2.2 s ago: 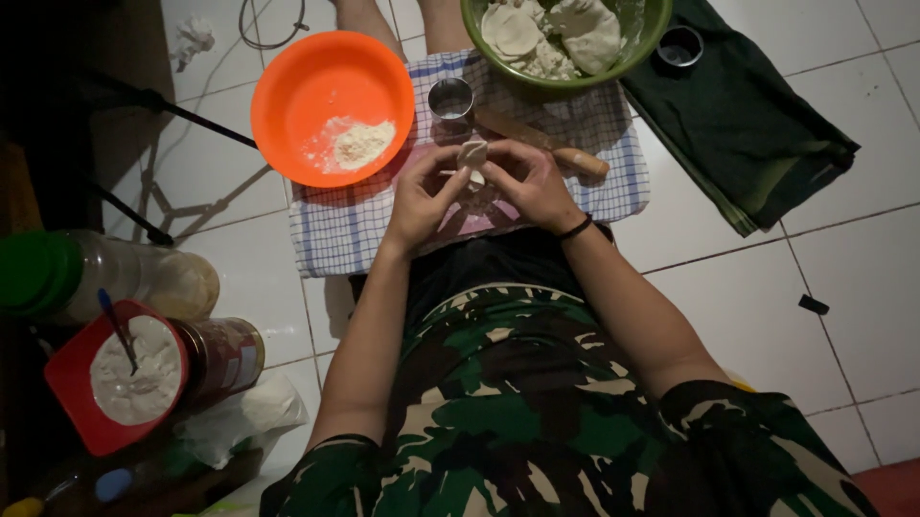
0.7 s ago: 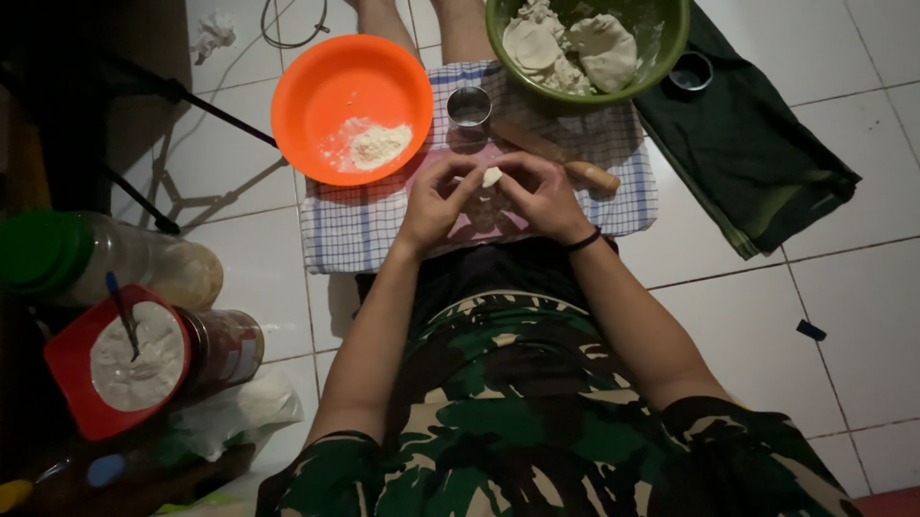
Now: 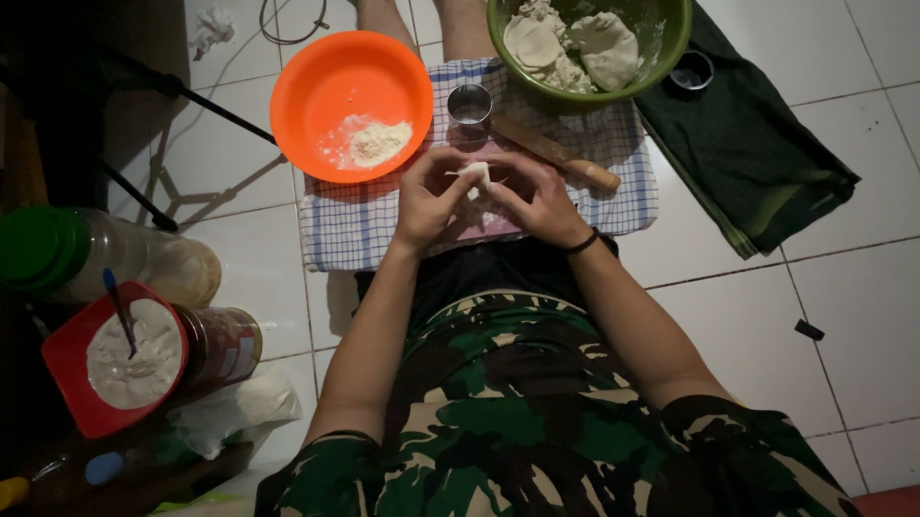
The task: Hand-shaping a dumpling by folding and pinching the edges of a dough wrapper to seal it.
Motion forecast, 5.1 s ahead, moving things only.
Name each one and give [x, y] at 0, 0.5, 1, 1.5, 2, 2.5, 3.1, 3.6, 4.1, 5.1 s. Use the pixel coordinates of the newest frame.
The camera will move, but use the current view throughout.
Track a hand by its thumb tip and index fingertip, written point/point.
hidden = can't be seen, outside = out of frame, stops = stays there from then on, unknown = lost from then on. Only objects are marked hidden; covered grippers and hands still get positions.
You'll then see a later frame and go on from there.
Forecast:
small white dough wrapper: [477, 172] [483, 170] [484, 171] [480, 177] [498, 168] [494, 174] stops
left hand: [475, 175]/[466, 155] [480, 173]/[474, 151] [481, 170]/[478, 156] [481, 175]/[477, 167] [495, 180]/[491, 172] [493, 187]/[489, 171] [483, 181]/[488, 181] [481, 168]/[482, 167] [482, 169]/[478, 160] [492, 175]/[487, 168]

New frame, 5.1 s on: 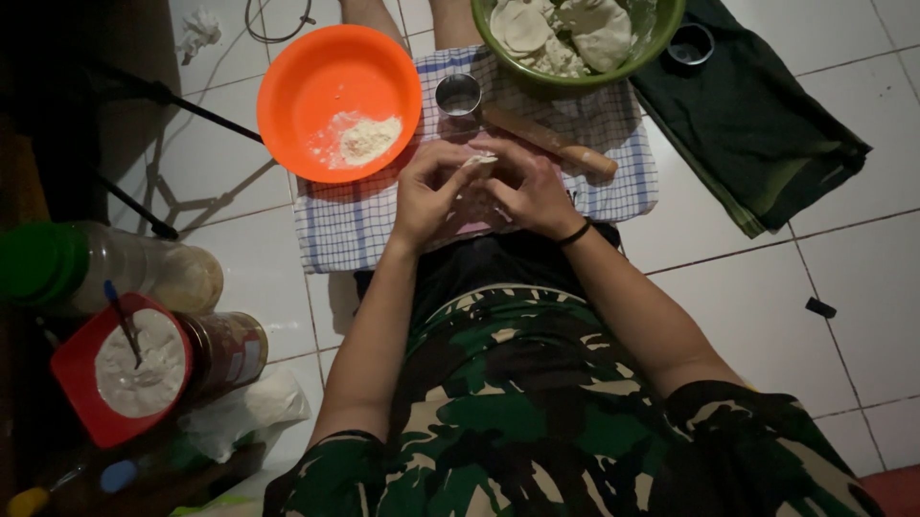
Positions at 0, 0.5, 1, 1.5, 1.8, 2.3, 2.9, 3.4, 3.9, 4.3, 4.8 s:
left hand: [483, 168]/[477, 161] [480, 176]/[480, 166] [479, 162]/[476, 173] [469, 164]/[476, 166] [484, 180]/[483, 166] [470, 163]/[471, 159] [479, 165]/[479, 162] [474, 165]/[477, 168] [473, 160]/[474, 146] [470, 161]/[471, 140] [465, 152]/[459, 138]
right hand: [472, 186]/[468, 143] [482, 192]/[470, 175] [471, 191]/[468, 156] [485, 169]/[482, 160] [484, 176]/[483, 171] [467, 190]/[470, 133] [477, 180]/[475, 152] [466, 196]/[466, 142] [475, 180]/[470, 139] [476, 176]/[473, 149] [470, 177]/[476, 147]

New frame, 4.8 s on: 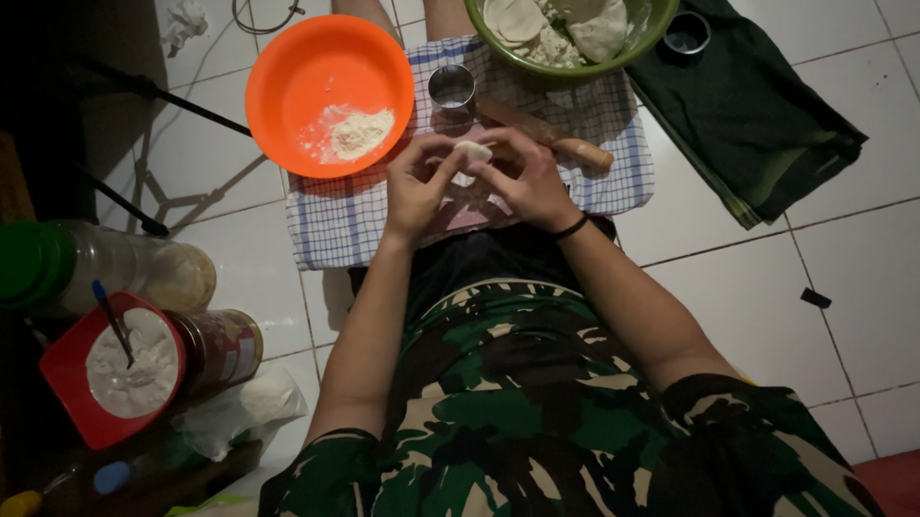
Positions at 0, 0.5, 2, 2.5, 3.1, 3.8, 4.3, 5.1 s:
left hand: [458, 146]/[452, 132] [463, 154]/[459, 139] [473, 167]/[464, 145] [468, 159]/[460, 153] [473, 164]/[468, 154] [472, 158]/[468, 155] [472, 159]/[468, 155] [457, 156]/[457, 146]
right hand: [463, 171]/[469, 141] [467, 171]/[469, 150] [477, 162]/[480, 154] [469, 172]/[469, 161] stops

